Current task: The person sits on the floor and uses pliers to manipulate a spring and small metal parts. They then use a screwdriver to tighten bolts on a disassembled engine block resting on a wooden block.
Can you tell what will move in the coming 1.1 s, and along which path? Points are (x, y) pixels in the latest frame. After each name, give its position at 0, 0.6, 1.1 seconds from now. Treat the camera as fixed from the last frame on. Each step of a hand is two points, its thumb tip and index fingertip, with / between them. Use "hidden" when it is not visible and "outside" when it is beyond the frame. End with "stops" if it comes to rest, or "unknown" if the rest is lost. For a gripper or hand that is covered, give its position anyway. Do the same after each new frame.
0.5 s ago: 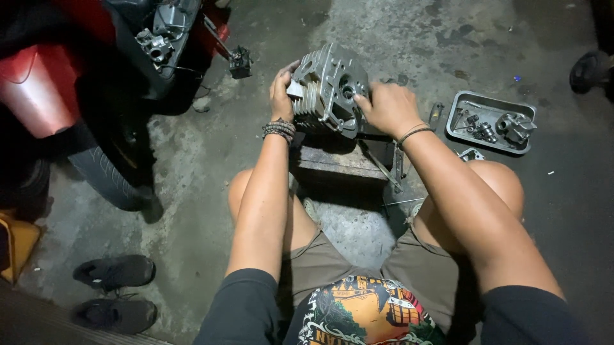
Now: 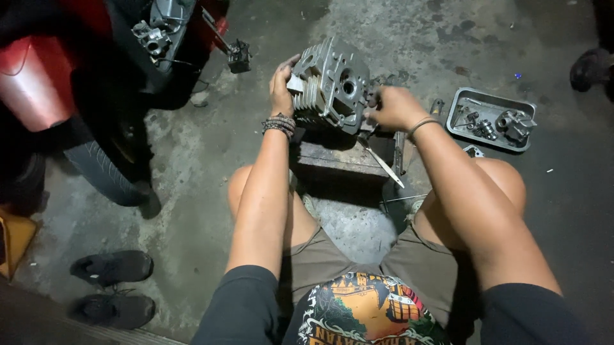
left hand: (286, 72)/(299, 57) (275, 72)/(289, 62) (284, 95)/(286, 100)
right hand: (370, 115)/(378, 107) (355, 86)/(360, 93) (354, 86)/(373, 102)

